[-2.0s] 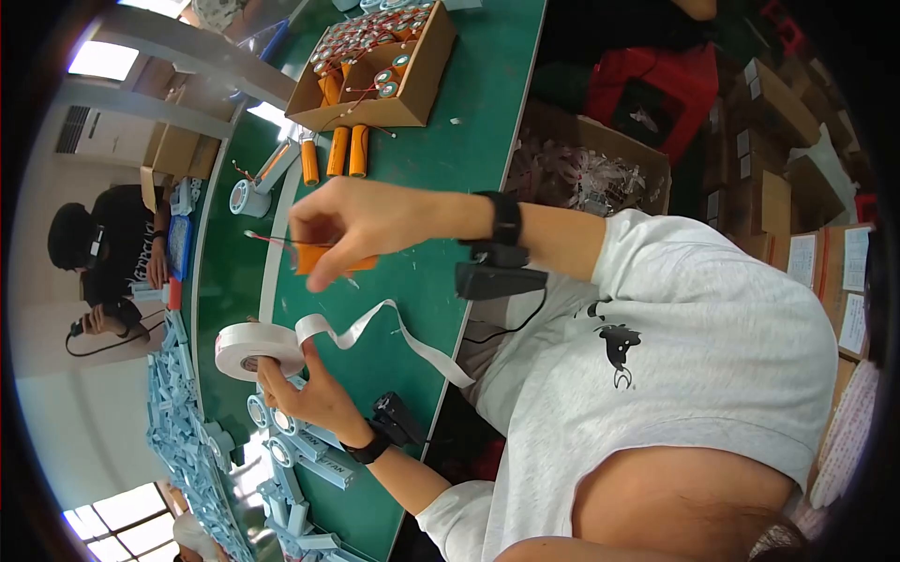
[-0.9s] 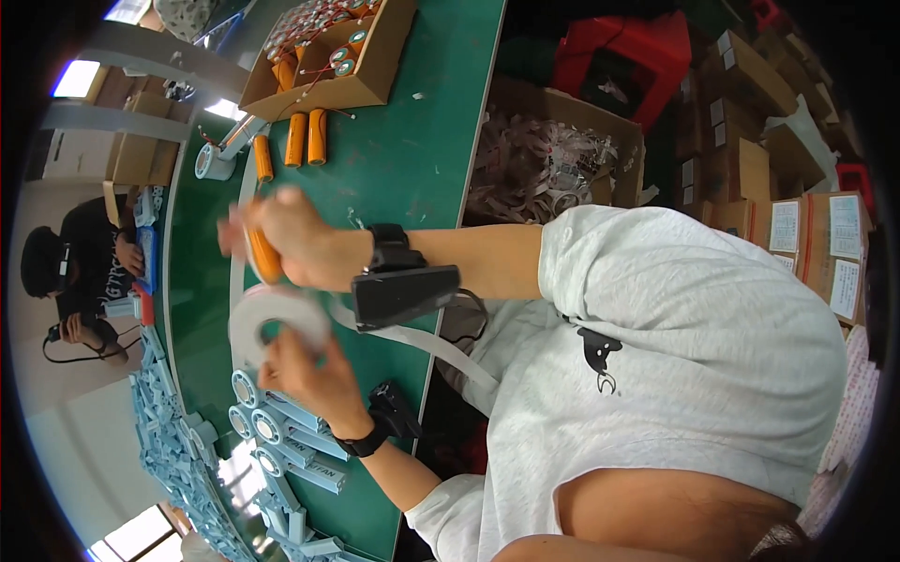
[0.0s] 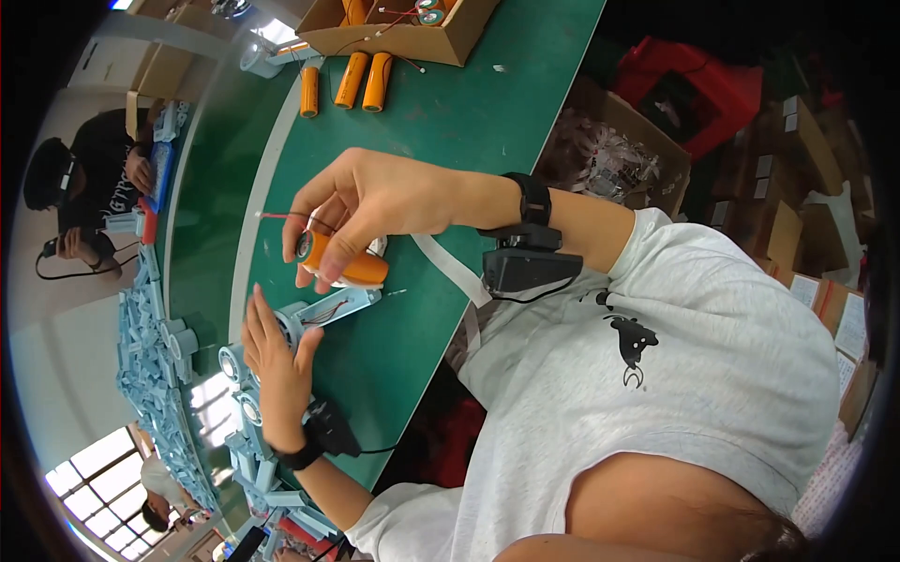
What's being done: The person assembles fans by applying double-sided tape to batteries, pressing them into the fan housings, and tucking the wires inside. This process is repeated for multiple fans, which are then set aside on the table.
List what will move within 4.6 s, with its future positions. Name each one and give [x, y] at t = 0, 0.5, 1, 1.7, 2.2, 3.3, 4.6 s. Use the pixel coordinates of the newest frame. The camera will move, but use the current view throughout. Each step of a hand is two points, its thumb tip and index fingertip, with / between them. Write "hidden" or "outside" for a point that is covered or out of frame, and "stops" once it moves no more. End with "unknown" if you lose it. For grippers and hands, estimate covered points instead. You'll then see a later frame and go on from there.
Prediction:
white double-sided tape roll: [368, 253] [368, 253] [368, 253] [368, 253] [368, 253] [368, 253] [322, 288]
orange battery with wires: [345, 261] [280, 320] [310, 333] [334, 339] [262, 403] [256, 111] [256, 111]
orange battery with wires: [309, 91] [309, 91] [309, 91] [309, 91] [309, 91] [309, 91] [409, 275]
light blue fan housing: [321, 312] [322, 317] [309, 335] [306, 368] [236, 427] [203, 173] [203, 173]
light blue fan housing: hidden hidden hidden hidden hidden [280, 347] [293, 411]
left hand: [310, 329]/[283, 299] [323, 327]/[313, 313] [300, 318]/[295, 315] [300, 332]/[272, 321] [255, 355]/[178, 349] [308, 356]/[253, 364] [362, 300]/[320, 278]
right hand: [332, 279]/[288, 252] [313, 310]/[281, 284] [330, 305]/[318, 296] [351, 318]/[324, 316] [293, 348]/[250, 299] [270, 89]/[279, 80] [379, 322]/[395, 308]

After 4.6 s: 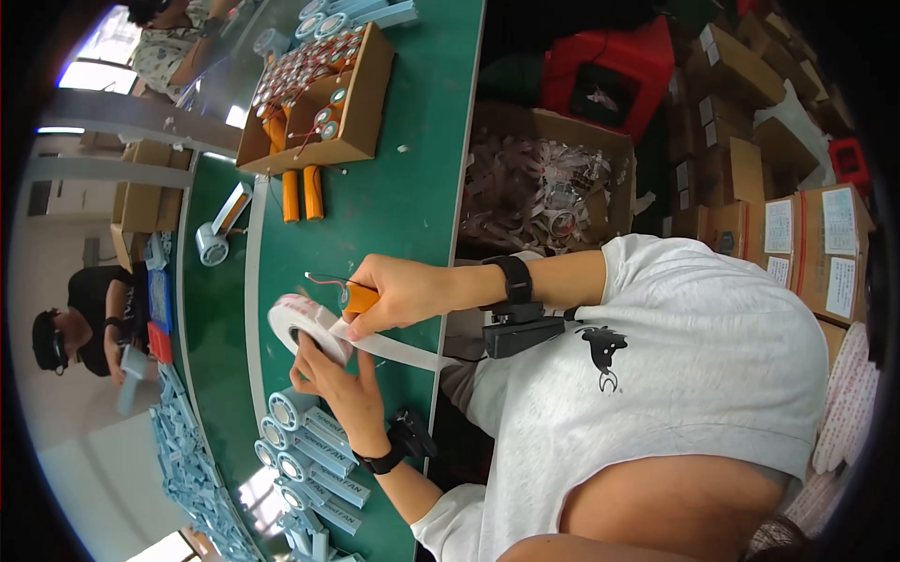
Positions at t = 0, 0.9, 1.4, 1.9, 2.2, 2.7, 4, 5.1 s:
white double-sided tape roll: [309, 332] [279, 369] [326, 304] [269, 353] [273, 297] [243, 247] [316, 275] [316, 275]
orange battery with wires: [361, 299] [258, 321] [238, 152] [271, 253] [298, 209] [362, 290] [329, 386] hidden
light blue fan housing: [307, 419] [307, 419] [307, 419] [307, 419] [307, 419] hidden [314, 402] [299, 419]
left hand: [352, 343]/[313, 331] [320, 355]/[283, 356] [346, 340]/[313, 311] [259, 372]/[224, 329] [282, 351]/[237, 314] [260, 272]/[232, 253] [339, 398]/[327, 391] [320, 399]/[315, 401]
right hand: [353, 344]/[368, 334] [235, 322]/[233, 310] [238, 108]/[218, 78] [271, 248]/[236, 232] [295, 197]/[265, 170] [351, 249]/[296, 291] [328, 392]/[307, 383] [346, 385]/[333, 385]

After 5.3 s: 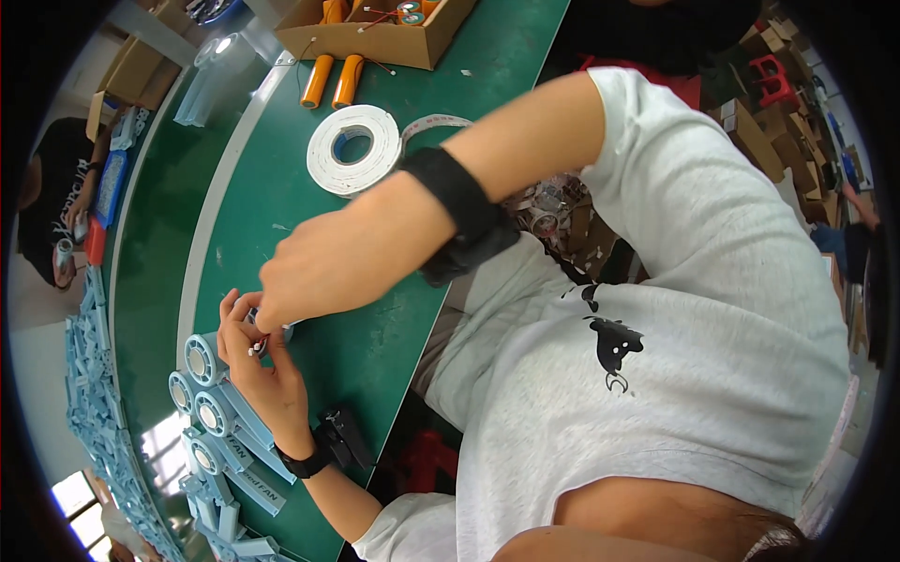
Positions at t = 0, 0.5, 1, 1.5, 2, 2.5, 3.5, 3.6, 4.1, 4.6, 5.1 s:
orange battery with wires: hidden [327, 295] [285, 271] [361, 283] [323, 292] [292, 265] [336, 306] [349, 316] [326, 339] [312, 305] [334, 304]
light blue fan housing: [278, 325] [304, 306] [294, 301] [312, 313] [299, 310] [282, 296] [307, 326] [313, 331] [303, 335] [307, 323] [307, 328]
light blue fan housing: hidden hidden hidden hidden hidden hidden [210, 166] [226, 182] [263, 181] stops
light blue fan housing: hidden hidden hidden hidden hidden hidden [186, 219] [214, 238] [250, 230] stops
left hand: [273, 324]/[267, 327] [270, 324]/[264, 324] [277, 322]/[277, 317] [276, 326]/[270, 329] [284, 330]/[244, 305] [292, 328]/[245, 304] [298, 350]/[262, 313] [305, 350]/[271, 311] [311, 348]/[284, 306] stops
right hand: [319, 303]/[293, 307] [326, 308]/[304, 302] [330, 280]/[305, 271] [310, 302]/[294, 303] [321, 289]/[275, 305] [229, 43]/[226, 21] [228, 233]/[220, 237] [263, 237]/[240, 239] [343, 341]/[334, 316] [386, 291]/[363, 259] [374, 307]/[353, 303]

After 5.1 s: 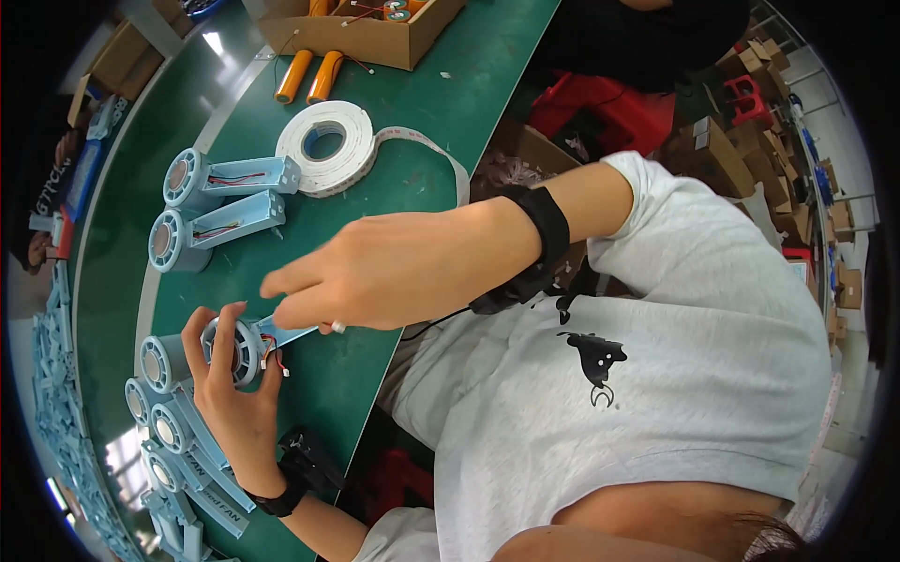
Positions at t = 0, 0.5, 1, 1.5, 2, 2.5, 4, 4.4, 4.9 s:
white double-sided tape roll: [325, 146] [325, 146] [325, 146] [325, 146] [325, 146] [325, 146] [146, 303] [164, 291] [324, 304]
orange battery with wires: [243, 349] [284, 332] [313, 320] [348, 270] [104, 174] [226, 2] stops
orange battery with wires: [325, 77] [325, 77] [325, 77] [325, 77] [322, 95] [388, 58] [124, 242] [167, 214] outside
light blue fan housing: [264, 340] [244, 350] [280, 337] [313, 287] [98, 202] [206, 23] stops
left hand: [268, 357]/[239, 309] [267, 357]/[234, 314] [262, 352]/[234, 309] [276, 350]/[260, 318] [94, 249]/[83, 230] [338, 194]/[301, 164] [203, 314]/[147, 311] [215, 310]/[171, 323] [210, 342]/[186, 322]
right hand: [335, 319]/[314, 314] [303, 328]/[288, 320] [311, 314]/[281, 306] [311, 334]/[302, 316] [333, 99]/[331, 93] [375, 87]/[377, 47] [127, 251]/[156, 252] [136, 189]/[132, 185] outside

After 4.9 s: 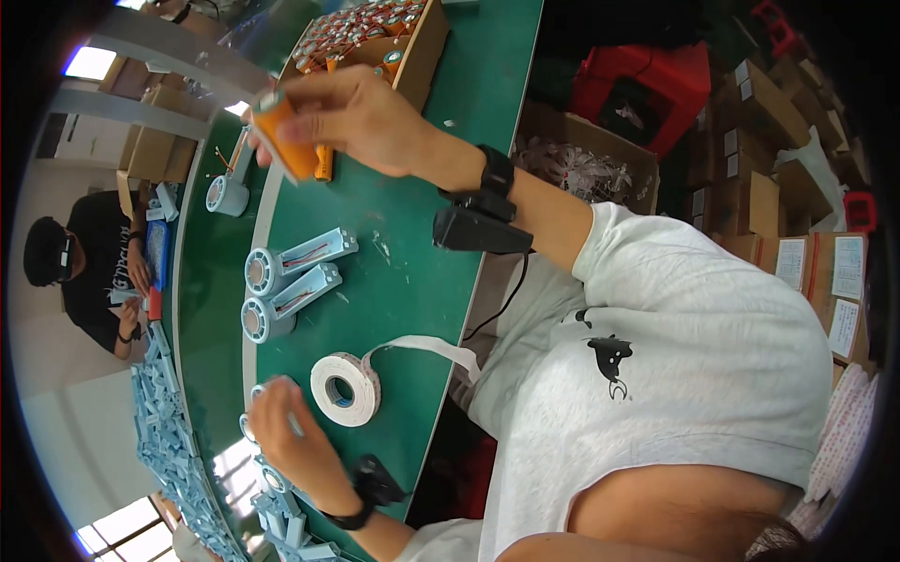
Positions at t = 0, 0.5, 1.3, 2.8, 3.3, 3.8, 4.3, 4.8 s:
orange battery with wires: [285, 136] [335, 148] [341, 207] [375, 233] [305, 144] [375, 235] [390, 232] [351, 230]
light blue fan housing: [297, 260] [336, 236] [334, 230] [351, 241] [347, 238] [352, 244] [356, 248] [325, 236]
left hand: [301, 385]/[280, 374] [329, 276]/[287, 237] [321, 270]/[323, 236] [322, 264]/[311, 245] [324, 268]/[325, 263] [321, 274]/[319, 245] [339, 257]/[310, 219] [313, 263]/[288, 218]
right hand: [281, 138]/[255, 102] [361, 151]/[315, 127] [336, 224]/[313, 212] [364, 237]/[350, 232] [329, 184]/[323, 171] [363, 230]/[357, 225] [405, 225]/[384, 235] [357, 241]/[325, 214]

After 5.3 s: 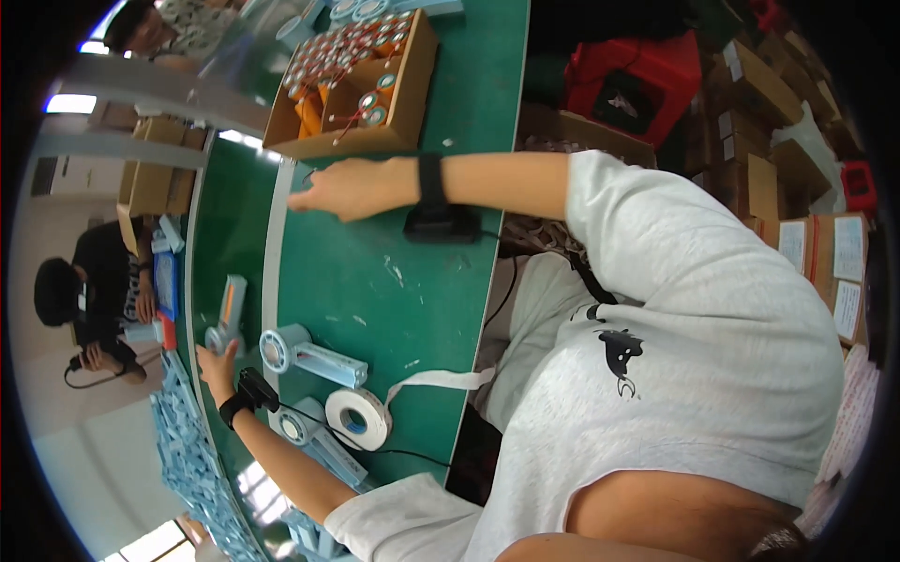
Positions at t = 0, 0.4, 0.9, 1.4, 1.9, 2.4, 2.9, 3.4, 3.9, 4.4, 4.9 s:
white double-sided tape roll: [357, 419] [354, 403] [316, 404] [306, 386] [314, 384] [368, 411] [359, 425] stops
orange battery with wires: [229, 305] [248, 263] [248, 263] [248, 263] [248, 263] [248, 263] [248, 263] hidden hidden hidden hidden
orange battery with wires: [309, 183] [422, 259] [395, 336] [371, 292] [314, 345] [321, 130] [323, 324] [326, 299] [337, 319] [353, 312] [364, 307]
light blue fan housing: [226, 320] [247, 290] [247, 290] [247, 290] [247, 290] [247, 290] [247, 290] [247, 290] [247, 290] [247, 290] hidden
light blue fan housing: [309, 357] [309, 357] [309, 357] [309, 357] [309, 357] [309, 357] [309, 357] [333, 330] [313, 333] [316, 337] [313, 344]
left hand: [219, 342]/[198, 337] [391, 423]/[359, 419] [360, 390]/[317, 392] [343, 365]/[304, 368] [353, 367]/[322, 369] [394, 406]/[367, 412] [287, 357]/[259, 321] [333, 344]/[318, 317] [338, 329]/[329, 321] [319, 322]/[315, 322] [312, 329]/[294, 317]
right hand: [331, 214]/[311, 203] [435, 269]/[398, 256] [400, 388]/[400, 379] [360, 304]/[363, 300] [299, 354]/[293, 345] [303, 125]/[284, 120] [322, 333]/[277, 317] [343, 306]/[318, 310] [347, 325]/[332, 318] [355, 309]/[342, 306] [355, 312]/[343, 307]

